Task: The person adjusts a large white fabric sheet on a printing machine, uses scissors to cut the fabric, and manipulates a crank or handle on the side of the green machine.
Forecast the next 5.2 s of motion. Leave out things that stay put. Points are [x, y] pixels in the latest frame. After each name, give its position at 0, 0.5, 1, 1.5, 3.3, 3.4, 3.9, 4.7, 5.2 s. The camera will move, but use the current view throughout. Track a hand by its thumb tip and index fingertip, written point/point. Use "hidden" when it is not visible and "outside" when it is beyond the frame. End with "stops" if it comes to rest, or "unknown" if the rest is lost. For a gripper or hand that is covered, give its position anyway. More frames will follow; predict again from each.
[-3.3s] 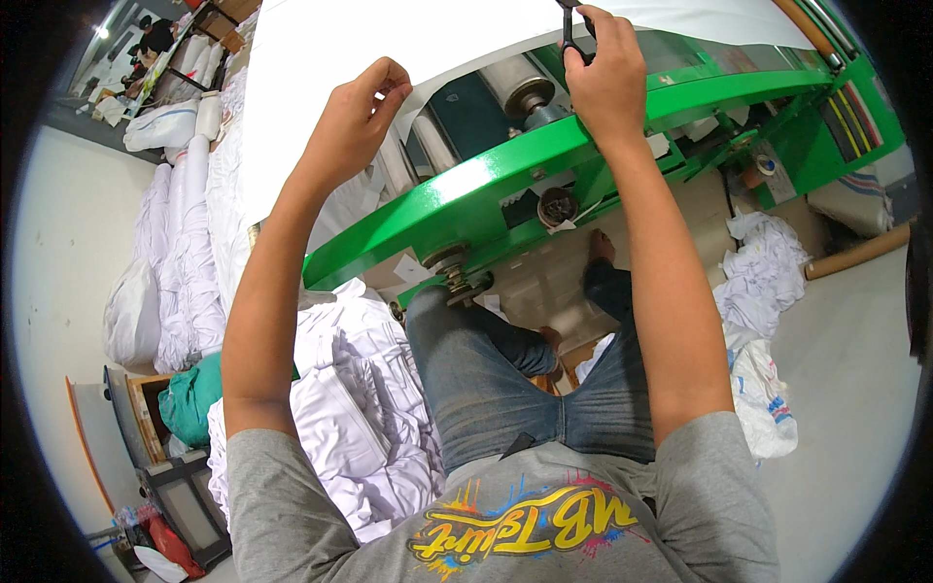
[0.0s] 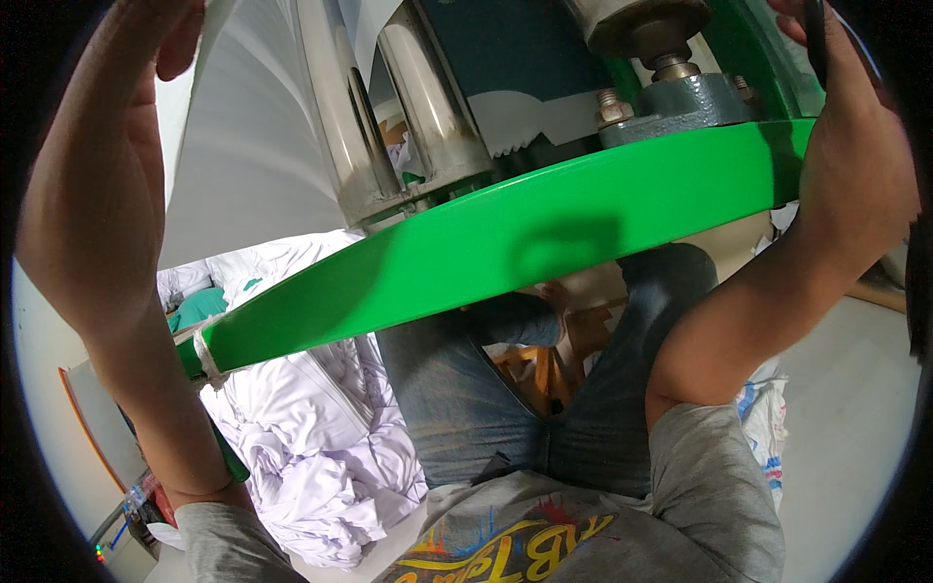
black-handled scissors: hidden hidden [771, 291] [607, 267] [582, 288] [580, 287] [587, 293] stops

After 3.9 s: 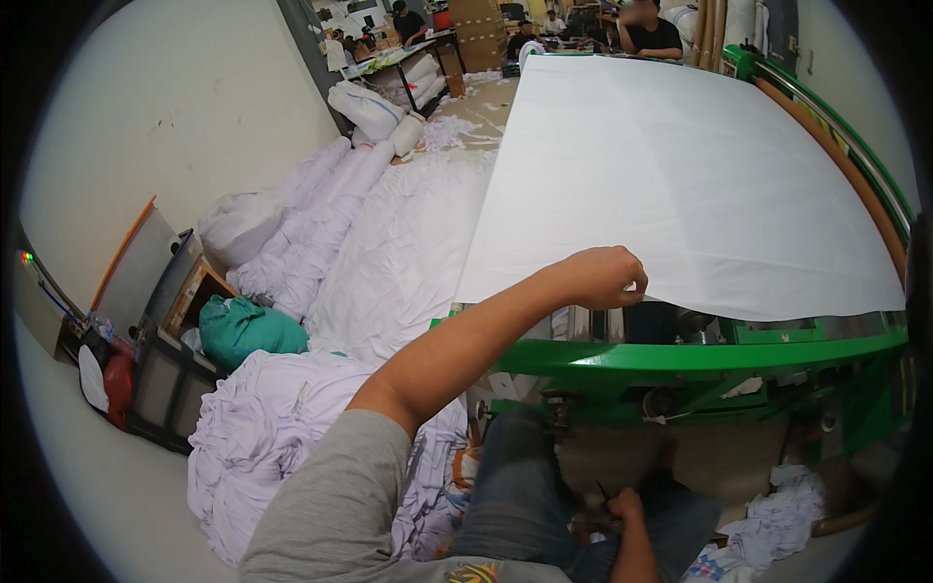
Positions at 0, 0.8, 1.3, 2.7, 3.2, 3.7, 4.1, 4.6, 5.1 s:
large white fabric sheet: [674, 182] [674, 181] [673, 183] [678, 191] [694, 197] [716, 211] [693, 191] [666, 190] [634, 195]
left hand: [632, 297]/[631, 297] [636, 301]/[628, 299] [631, 306]/[625, 301] [626, 314]/[647, 289] [607, 309]/[634, 281] [608, 297]/[602, 291] [607, 315]/[597, 311] [625, 302]/[621, 297] [630, 305]/[631, 294]

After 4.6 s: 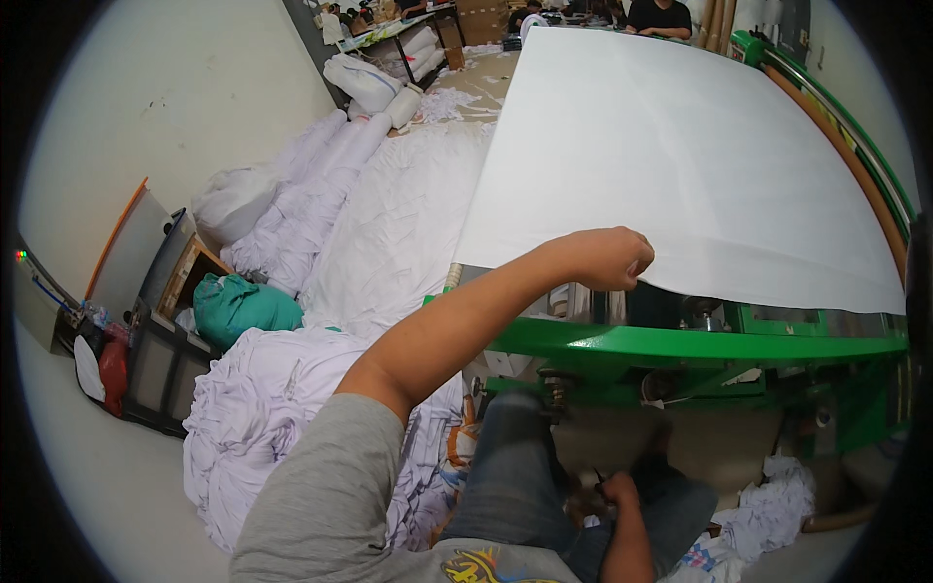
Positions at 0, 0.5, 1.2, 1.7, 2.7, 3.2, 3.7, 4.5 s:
black-handled scissors: [602, 481] [608, 482] [609, 483] [609, 485] [593, 479] [584, 475] [588, 472] hidden
large white fabric sheet: [678, 168] [643, 170] [622, 174] [636, 164] [735, 186] stops
left hand: [631, 281]/[626, 276] [636, 286]/[637, 273] [645, 283]/[644, 280] [641, 286]/[643, 274] [609, 355]/[659, 298] [606, 352]/[641, 304] unknown
right hand: [596, 488]/[610, 488] [602, 488]/[611, 486] [607, 478]/[616, 474] [605, 486]/[610, 484] [584, 485]/[589, 483] [581, 482]/[587, 480] [588, 478]/[590, 477] [582, 478]/[582, 478]

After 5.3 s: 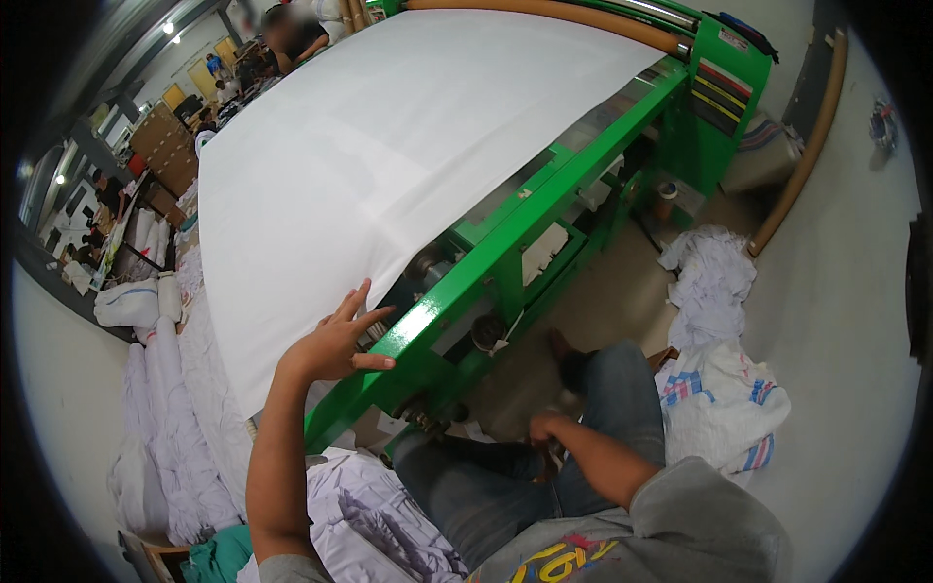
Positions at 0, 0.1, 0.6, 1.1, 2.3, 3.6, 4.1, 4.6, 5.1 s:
black-handled scissors: hidden hidden hidden hidden [514, 402] [520, 375] stops
large white fabric sheet: [386, 143] [386, 144] [392, 144] [396, 142] [365, 180] [349, 202] [346, 204] stops
right hand: [532, 446]/[535, 438] [533, 448]/[536, 438] [531, 444]/[537, 437] [531, 442]/[535, 436] [517, 425]/[524, 420] [525, 398]/[526, 370] stops

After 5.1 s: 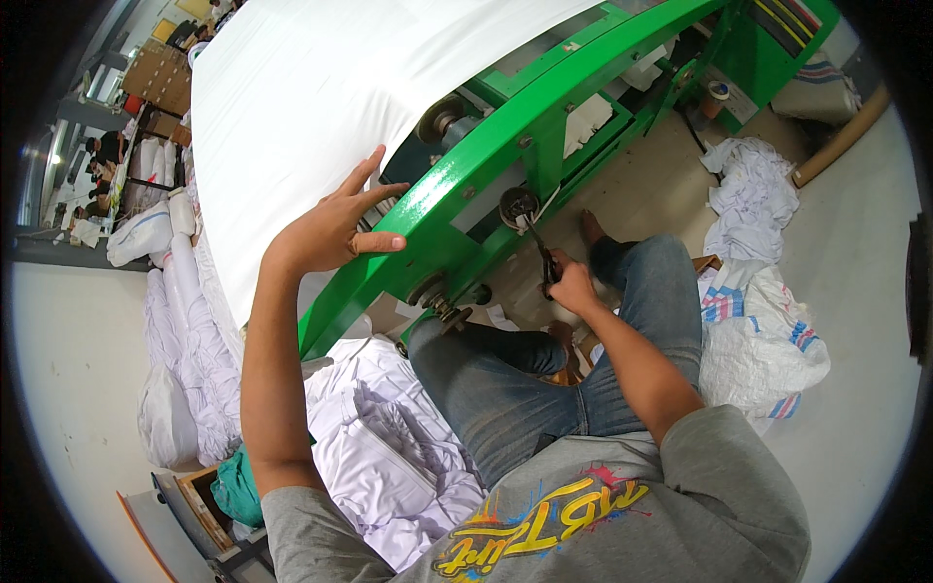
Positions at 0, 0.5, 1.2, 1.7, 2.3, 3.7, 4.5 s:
black-handled scissors: [545, 255] [546, 258] [549, 263] [561, 248] [562, 242] stops
right hand: [552, 285]/[551, 254] [547, 288]/[550, 252] [547, 296]/[555, 264] [573, 276]/[572, 251] [586, 270]/[581, 242] stops

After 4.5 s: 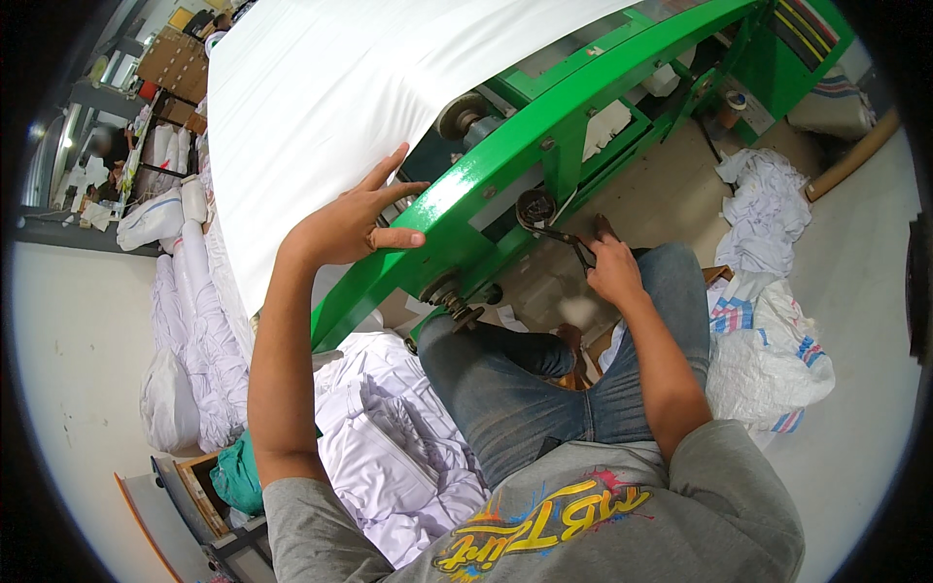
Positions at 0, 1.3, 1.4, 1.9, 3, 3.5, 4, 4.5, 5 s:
large white fabric sheet: hidden hidden [364, 62] hidden [359, 69] [357, 73] [356, 72] [358, 67] [382, 36]

